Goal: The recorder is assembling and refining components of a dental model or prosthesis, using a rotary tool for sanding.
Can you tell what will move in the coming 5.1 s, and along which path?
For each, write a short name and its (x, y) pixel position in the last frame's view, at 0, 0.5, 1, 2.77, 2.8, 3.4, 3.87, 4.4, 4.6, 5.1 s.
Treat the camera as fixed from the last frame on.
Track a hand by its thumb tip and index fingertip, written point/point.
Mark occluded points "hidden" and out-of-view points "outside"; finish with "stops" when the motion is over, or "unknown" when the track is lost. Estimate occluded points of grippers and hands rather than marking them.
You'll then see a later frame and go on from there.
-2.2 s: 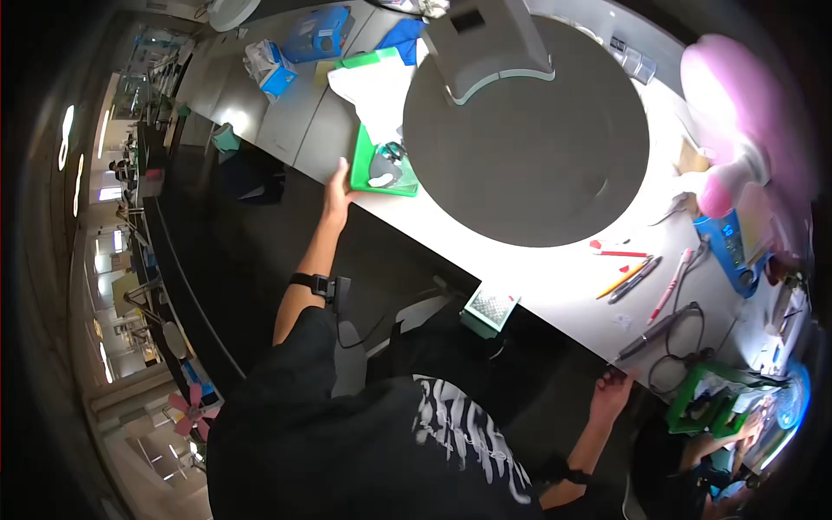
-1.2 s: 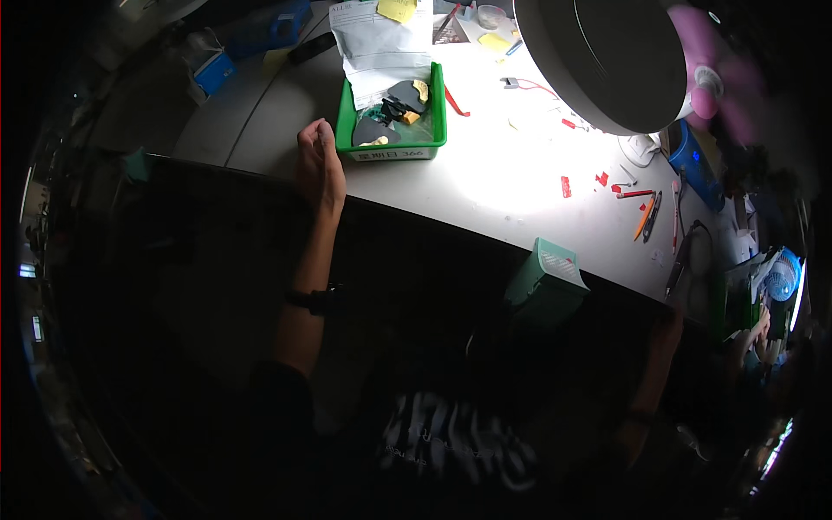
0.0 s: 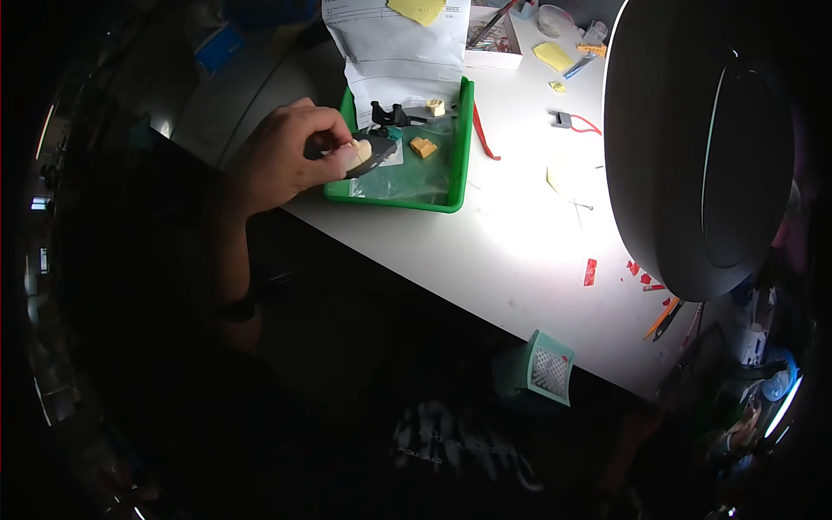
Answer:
gray plate with dental cast and small hinge: (367, 153) (537, 262) (558, 244) (563, 260) (563, 260) hidden hidden hidden hidden (547, 263)
gray plate with dental cast and large hinge: (433, 112) (579, 233) hidden (608, 270) stops
tiny white dental crown: hidden hidden hidden (551, 288) (553, 291) (559, 297) (560, 303) (557, 299) (552, 293) hidden
left hand: (354, 152)/(342, 149) (524, 280)/(509, 261) (539, 258)/(542, 243) (543, 282)/(554, 278) (544, 286)/(554, 282) (553, 304)/(561, 288) (553, 311)/(560, 294) (550, 314)/(557, 289) (546, 306)/(552, 286) (527, 255)/(538, 240)

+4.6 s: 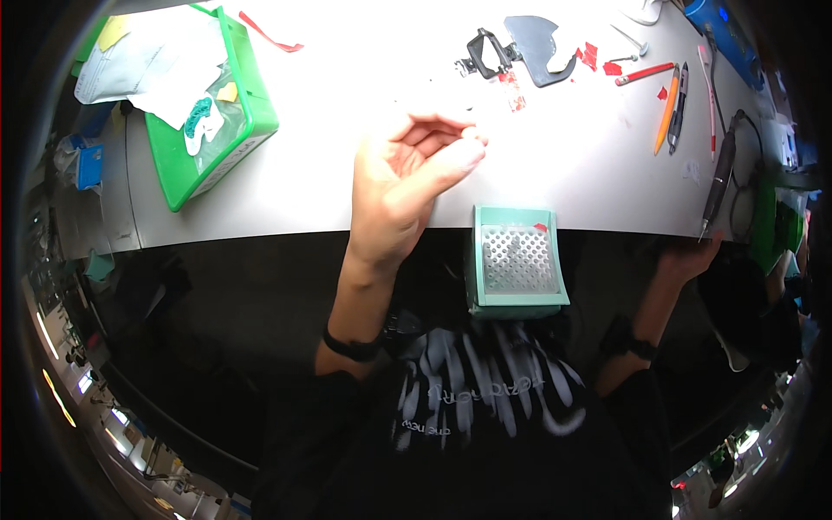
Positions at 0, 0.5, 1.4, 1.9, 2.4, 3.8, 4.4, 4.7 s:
gray plate with dental cast and small hinge: hidden (434, 94) (441, 94) (436, 80) (436, 84) (417, 84) (416, 183) (420, 180)
gray plate with dental cast and large hinge: (539, 51) (539, 51) (539, 51) (539, 51) (539, 51) (551, 123) (530, 181) (537, 174)
left hand: (468, 158)/(463, 122) (388, 102)/(390, 73) (432, 115)/(432, 90) (439, 110)/(435, 93) (438, 110)/(444, 81) (509, 165)/(511, 72) (502, 179)/(508, 87) (505, 179)/(513, 91)
right hand: (719, 233)/(708, 207) (718, 234)/(708, 207) (716, 232)/(706, 207) (711, 225)/(703, 204) (706, 223)/(702, 209) (565, 153)/(547, 50) (529, 161)/(515, 154) (537, 182)/(511, 151)

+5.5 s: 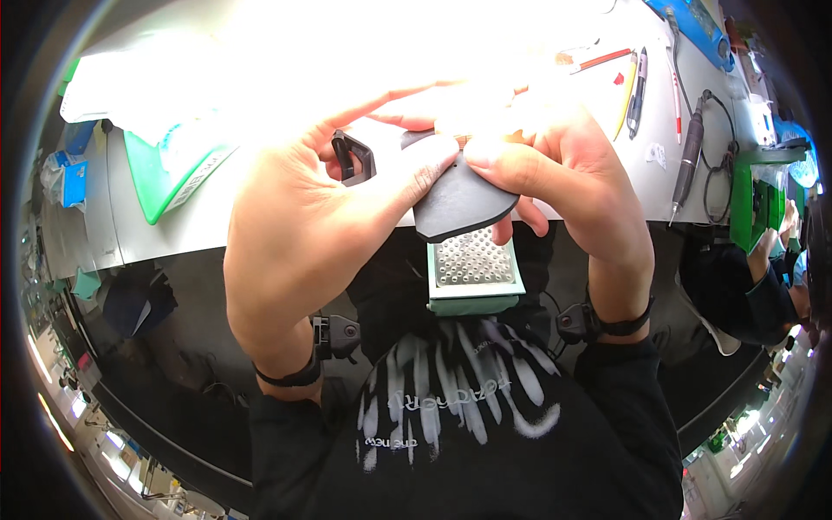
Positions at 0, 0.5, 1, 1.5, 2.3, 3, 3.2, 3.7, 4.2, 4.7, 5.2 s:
gray plate with dental cast and small hinge: (348, 159) (364, 151) (445, 130) (437, 131) (428, 153) (466, 116) (463, 116) (458, 115) (454, 114) (453, 118) (488, 149)
gray plate with dental cast and large hinge: (462, 185) (474, 191) (481, 145) (521, 121) (488, 135) (548, 108) (544, 103) (482, 73) (510, 92) (498, 96) (576, 119)
left hand: (421, 168)/(410, 96) (442, 150)/(431, 88) (480, 137)/(471, 93) (450, 147)/(454, 85) (423, 174)/(435, 131) (481, 131)/(470, 90) (456, 112)/(454, 102) (428, 134)/(420, 119) (474, 129)/(461, 115) (480, 138)/(468, 121) (511, 172)/(491, 141)
right hand: (473, 154)/(462, 191) (492, 154)/(472, 160) (508, 140)/(505, 121) (540, 105)/(546, 89) (542, 183)/(554, 123) (550, 118)/(571, 67) (550, 122)/(553, 64) (494, 126)/(497, 55) (514, 100)/(511, 83) (508, 113)/(519, 87) (563, 118)/(571, 102)

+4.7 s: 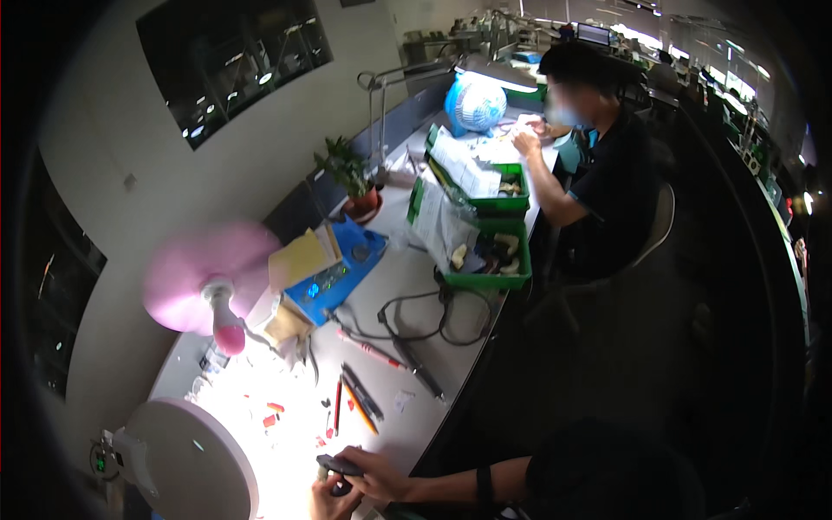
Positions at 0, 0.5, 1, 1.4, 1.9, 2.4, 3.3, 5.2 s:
gray plate with dental cast and small hinge: (338, 487) (360, 489) (310, 507) (289, 513) stops
gray plate with dental cast and large hinge: (338, 465) (356, 446) (343, 438) (333, 459) (332, 494) (332, 497) (324, 494) (318, 517)
pink and white toothbrush: (370, 350) (370, 350) (370, 350) (370, 350) (370, 350) (370, 350) (370, 350) (343, 469)
left hand: (360, 480)/(354, 475) (368, 489)/(356, 483) (314, 503)/(290, 488) (295, 512)/(271, 502) (326, 505)/(321, 489) (325, 504)/(323, 494) outside/(313, 491) (316, 513)/(333, 511)
right hand: (344, 470)/(333, 460) (352, 455)/(345, 447) (337, 455)/(332, 451) (335, 471)/(331, 474) (343, 518)/(351, 505) (330, 489)/(320, 475) (336, 485)/(327, 472) (349, 454)/(367, 453)

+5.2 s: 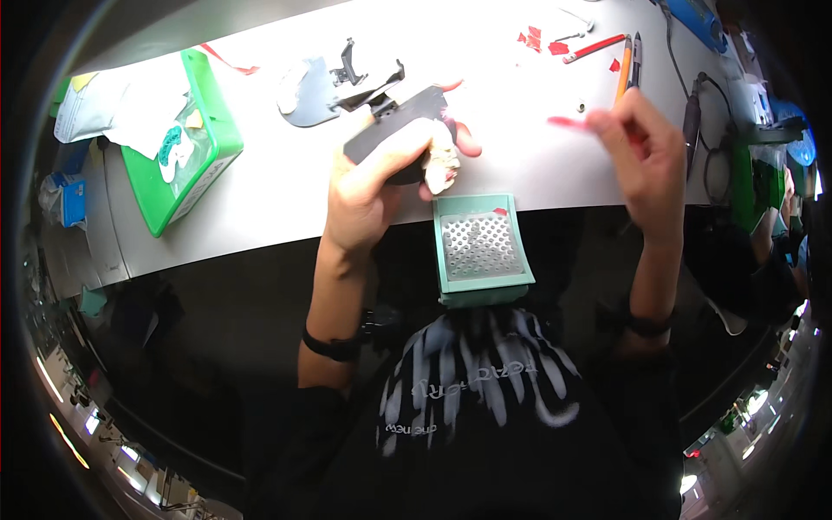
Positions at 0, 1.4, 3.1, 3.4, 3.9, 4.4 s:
gray plate with dental cast and large hinge: (406, 135) (389, 130) (453, 126) (453, 126) (444, 152) (440, 148)
tiny white dental crown: (581, 107) (581, 107) (501, 156) (495, 168) hidden hidden
pink and white toothbrush: (591, 126) (691, 101) (668, 101) stops
left hand: (415, 127)/(452, 150) (400, 119)/(372, 66) (483, 180)/(480, 141) (488, 187)/(485, 152) (419, 132)/(421, 108) (435, 132)/(431, 110)
right hand: (600, 115)/(620, 145) (679, 143)/(696, 124) (518, 163)/(534, 156) (501, 177)/(519, 165) (465, 152)/(469, 116) (470, 146)/(474, 118)

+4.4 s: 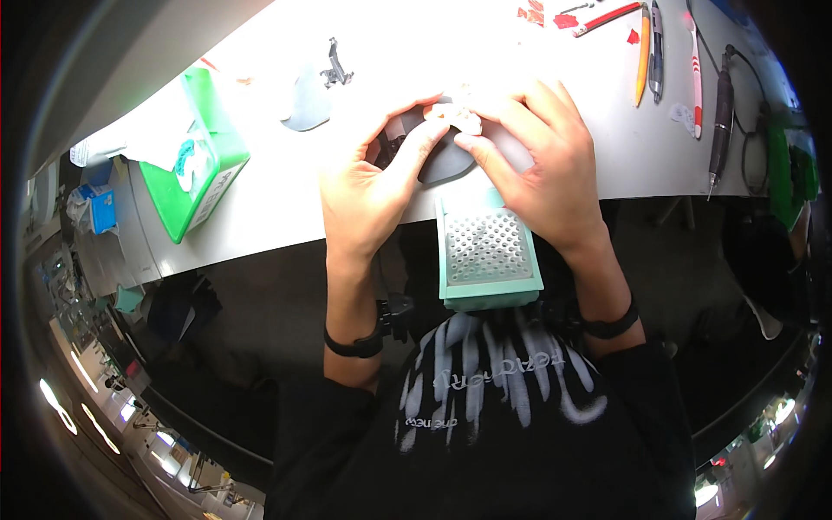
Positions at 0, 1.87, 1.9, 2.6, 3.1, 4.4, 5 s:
gray plate with dental cast and large hinge: (443, 142) (452, 106) (448, 105) (420, 103) (420, 103) hidden hidden
left hand: (436, 125)/(432, 102) (439, 92)/(433, 60) (435, 90)/(428, 50) (389, 76)/(369, 28) (352, 47)/(320, 2) unknown
right hand: (476, 137)/(476, 106) (482, 92)/(485, 65) (478, 85)/(485, 60) (497, 47)/(483, 56) (488, 30)/(473, 33) outside (377, 459)/(287, 491)

